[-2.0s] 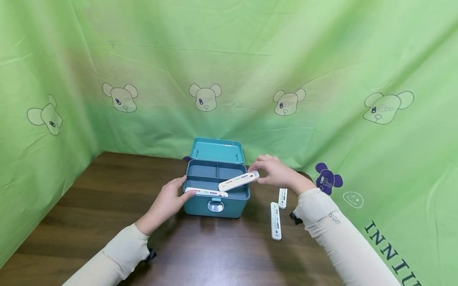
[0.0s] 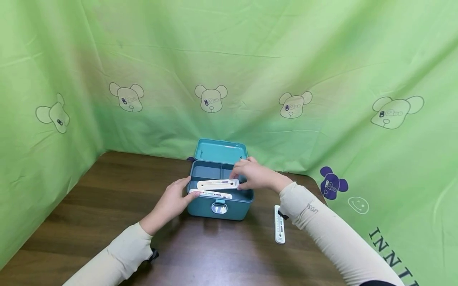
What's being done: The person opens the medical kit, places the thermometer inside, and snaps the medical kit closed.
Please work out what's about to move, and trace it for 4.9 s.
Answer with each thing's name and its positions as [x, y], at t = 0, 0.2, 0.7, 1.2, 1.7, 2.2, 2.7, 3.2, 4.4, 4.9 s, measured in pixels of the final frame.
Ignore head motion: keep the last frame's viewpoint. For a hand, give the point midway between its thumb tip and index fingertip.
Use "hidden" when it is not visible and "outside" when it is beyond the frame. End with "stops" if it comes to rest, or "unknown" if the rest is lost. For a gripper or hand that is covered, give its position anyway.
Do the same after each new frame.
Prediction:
right hand: [245, 185] [243, 187] [240, 190] [239, 190] [242, 189] [260, 184] [277, 188] [289, 193] [305, 200] [304, 206]

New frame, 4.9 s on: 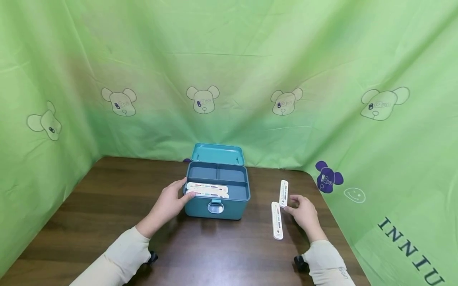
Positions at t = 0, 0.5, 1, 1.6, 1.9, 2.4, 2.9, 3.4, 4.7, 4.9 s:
white thermometer case: [284, 193] [284, 193] [284, 192] [286, 192] [287, 192] [291, 190] [290, 184] [283, 178] [252, 185] [247, 187]
right hand: [300, 202] [296, 205] [294, 206] [300, 205] [305, 206] [311, 202] [311, 197] [308, 188] [281, 183] [277, 183]

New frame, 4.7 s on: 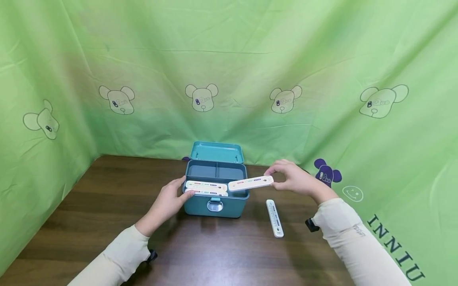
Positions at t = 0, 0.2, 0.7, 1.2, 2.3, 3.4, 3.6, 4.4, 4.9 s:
white thermometer case: [250, 184] [246, 186] [237, 185] [228, 186] [212, 188] [207, 190] stops
right hand: [280, 181] [275, 182] [265, 179] [256, 181] [240, 187] [235, 193] [236, 192] [246, 183] [267, 186]

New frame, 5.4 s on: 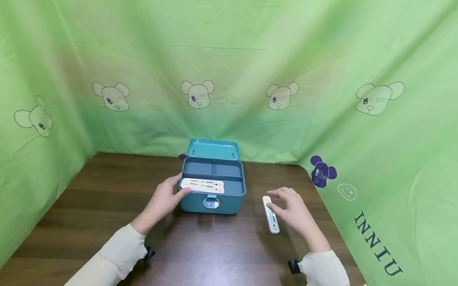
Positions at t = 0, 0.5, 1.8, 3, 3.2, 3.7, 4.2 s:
white thermometer case: [270, 214] [270, 214] [271, 215] [269, 186] [266, 182] [257, 178] [252, 178]
right hand: [280, 199] [287, 214] [285, 230] [294, 195] [293, 189] [284, 181] [279, 178]

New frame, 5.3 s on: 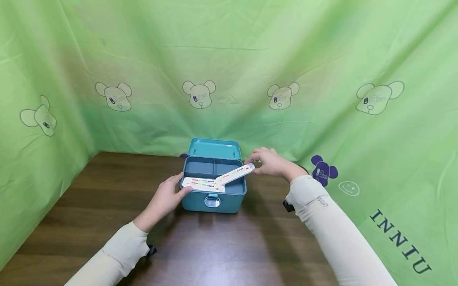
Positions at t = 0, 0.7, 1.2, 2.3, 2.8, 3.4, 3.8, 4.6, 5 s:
white thermometer case: [235, 174] [226, 172] [217, 175] [204, 178] stops
right hand: [261, 168] [251, 167] [243, 171] [230, 179] [232, 182] [233, 178] [239, 173] [256, 160] [253, 160]

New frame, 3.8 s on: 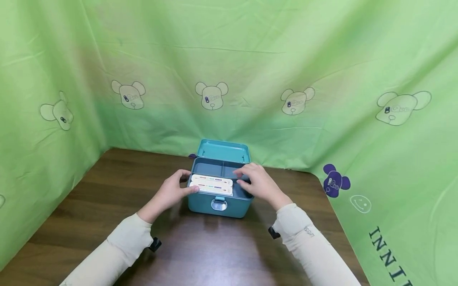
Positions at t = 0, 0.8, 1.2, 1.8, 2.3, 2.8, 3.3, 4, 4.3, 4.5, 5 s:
teal medical kit with hinged lid: [221, 182] [221, 182] [222, 182] [222, 182] [221, 181] [222, 175] [223, 172] [223, 176] [222, 177] stops
left hand: [206, 180] [206, 160] [207, 160] [208, 158] [208, 158] [208, 156] [208, 155] [209, 153] [207, 151] stops
right hand: [247, 177] [265, 165] [263, 165] [262, 165] [262, 164] [262, 163] [263, 162] [262, 161] [266, 159] stops

